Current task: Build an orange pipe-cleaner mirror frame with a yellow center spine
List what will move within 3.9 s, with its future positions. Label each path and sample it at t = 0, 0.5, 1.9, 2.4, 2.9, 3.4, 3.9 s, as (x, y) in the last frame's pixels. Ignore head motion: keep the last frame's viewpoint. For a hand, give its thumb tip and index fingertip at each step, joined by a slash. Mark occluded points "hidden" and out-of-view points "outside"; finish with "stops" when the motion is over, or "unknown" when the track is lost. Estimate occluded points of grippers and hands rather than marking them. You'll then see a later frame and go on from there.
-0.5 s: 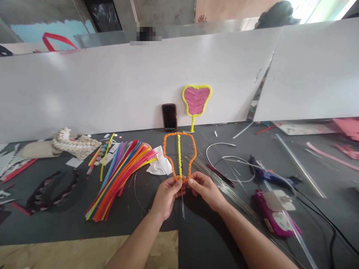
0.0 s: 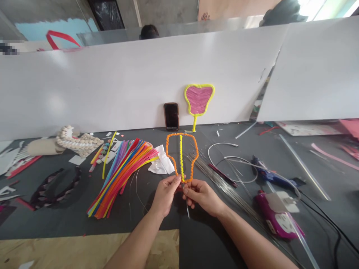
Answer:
orange pipe-cleaner frame with yellow spine: (182, 158) (175, 162) (190, 169) (190, 170) (185, 170) stops
left hand: (182, 176)/(189, 179) (161, 166)/(163, 165) (182, 176)/(184, 180) (181, 176)/(182, 179) (171, 171)/(171, 174) (171, 172)/(172, 176) (182, 182)/(181, 173)
right hand: (183, 188)/(185, 192) (180, 195)/(184, 197) (190, 186)/(184, 184) (189, 185)/(184, 183) (210, 165)/(209, 165) (201, 169)/(199, 171) (200, 171)/(197, 173)

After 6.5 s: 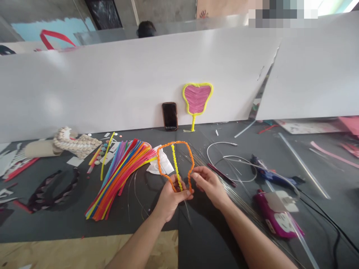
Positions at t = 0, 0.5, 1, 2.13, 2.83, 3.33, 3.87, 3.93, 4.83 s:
orange pipe-cleaner frame with yellow spine: (176, 167) (178, 170) (181, 171) (187, 165) (178, 171) (180, 172) stops
left hand: (193, 191)/(182, 185) (181, 177)/(181, 181) (174, 168)/(172, 162) (177, 166)/(172, 161) (181, 176)/(182, 176) (183, 178)/(183, 174) (176, 172)/(178, 171) (171, 170)/(175, 170) (165, 167)/(167, 165)
right hand: (193, 174)/(193, 173) (190, 178)/(190, 181) (188, 179)/(188, 182) (197, 177)/(194, 178) (190, 177)/(192, 184) (188, 178)/(190, 185) (192, 175)/(192, 175) (192, 174)/(192, 173) (191, 177)/(190, 178)

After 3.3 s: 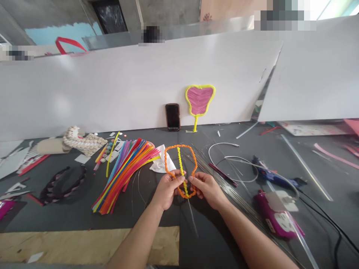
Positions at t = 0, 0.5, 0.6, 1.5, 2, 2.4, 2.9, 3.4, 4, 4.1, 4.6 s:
orange pipe-cleaner frame with yellow spine: (182, 170) (185, 170) (185, 168) (184, 170) (177, 185) (180, 194) (179, 196) (181, 194) (191, 168) (190, 170) (182, 175)
left hand: (185, 175)/(185, 173) (178, 170)/(180, 169) (174, 168)/(177, 168) (167, 165)/(169, 163) (182, 153)/(183, 156) (189, 161)/(187, 167) (190, 162)/(187, 168) (191, 163)/(189, 166) (178, 177)/(180, 175) (182, 181)/(186, 178) (189, 189)/(184, 186)
right hand: (189, 175)/(192, 182) (193, 173)/(193, 173) (194, 172)/(194, 172) (192, 175)/(191, 176) (190, 189)/(185, 190) (195, 177)/(190, 183) (195, 176)/(189, 180) (196, 177)/(192, 180) (211, 164)/(209, 165) (210, 165)/(207, 166) (197, 174)/(195, 171)

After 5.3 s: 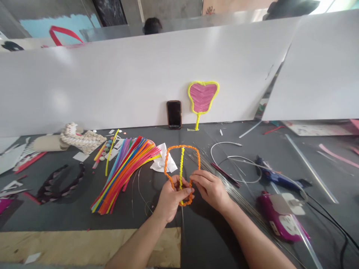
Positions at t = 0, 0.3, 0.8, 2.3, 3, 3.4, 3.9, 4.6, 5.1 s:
orange pipe-cleaner frame with yellow spine: (182, 173) (180, 170) (185, 173) (187, 172) (187, 171) (190, 189) (189, 180) (180, 172) (183, 173)
left hand: (193, 188)/(185, 185) (193, 185)/(185, 182) (190, 183)/(188, 180) (179, 178)/(180, 182) (180, 178)/(181, 182) (175, 178)/(174, 182) (180, 184)/(181, 172) (190, 189)/(185, 179) (195, 191)/(185, 188)
right hand: (197, 180)/(189, 179) (197, 177)/(194, 171) (195, 175)/(195, 179) (186, 186)/(185, 190) (186, 186)/(187, 192) (207, 165)/(202, 163) (209, 164)/(205, 167) (197, 177)/(191, 168) (195, 176)/(190, 175)

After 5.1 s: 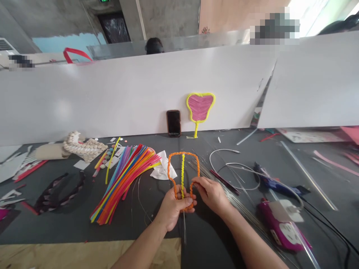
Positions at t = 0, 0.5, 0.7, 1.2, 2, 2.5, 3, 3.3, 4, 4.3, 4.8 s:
left hand: (195, 198)/(185, 195) (195, 196)/(186, 194) (193, 195)/(185, 194) (189, 189)/(190, 191) (195, 199)/(192, 194) (199, 206)/(196, 197) (200, 211)/(197, 200) (197, 202)/(198, 197) (196, 197)/(195, 195) (195, 197)/(193, 195) (191, 191)/(188, 188)
right hand: (195, 184)/(190, 183) (194, 182)/(190, 182) (199, 176)/(198, 172) (202, 174)/(200, 179) (201, 174)/(200, 180) (202, 174)/(201, 179) (202, 175)/(201, 179) (202, 175)/(199, 172) (200, 182)/(189, 182) (201, 181)/(189, 182) (198, 182)/(191, 179)

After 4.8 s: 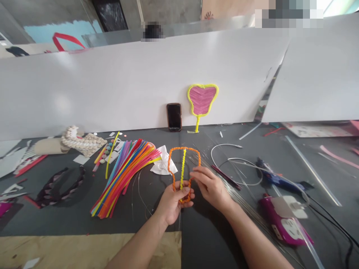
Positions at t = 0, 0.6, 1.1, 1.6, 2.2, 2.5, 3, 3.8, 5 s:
orange pipe-cleaner frame with yellow spine: (183, 173) (183, 172) (182, 172) (181, 172) (189, 180) (189, 179) (187, 173) (196, 185) (188, 176)
left hand: (191, 187)/(189, 184) (191, 186)/(185, 185) (190, 184)/(183, 185) (191, 184)/(184, 184) (174, 175)/(176, 174) (176, 178)/(177, 175) (179, 179)/(177, 177) (183, 182)/(183, 182) (178, 181)/(177, 175)
right hand: (199, 177)/(191, 175) (201, 169)/(198, 173) (198, 170)/(197, 174) (199, 170)/(196, 171) (205, 169)/(203, 173) (204, 169)/(203, 173) (191, 186)/(183, 183) (187, 192)/(185, 196) (203, 172)/(201, 176)

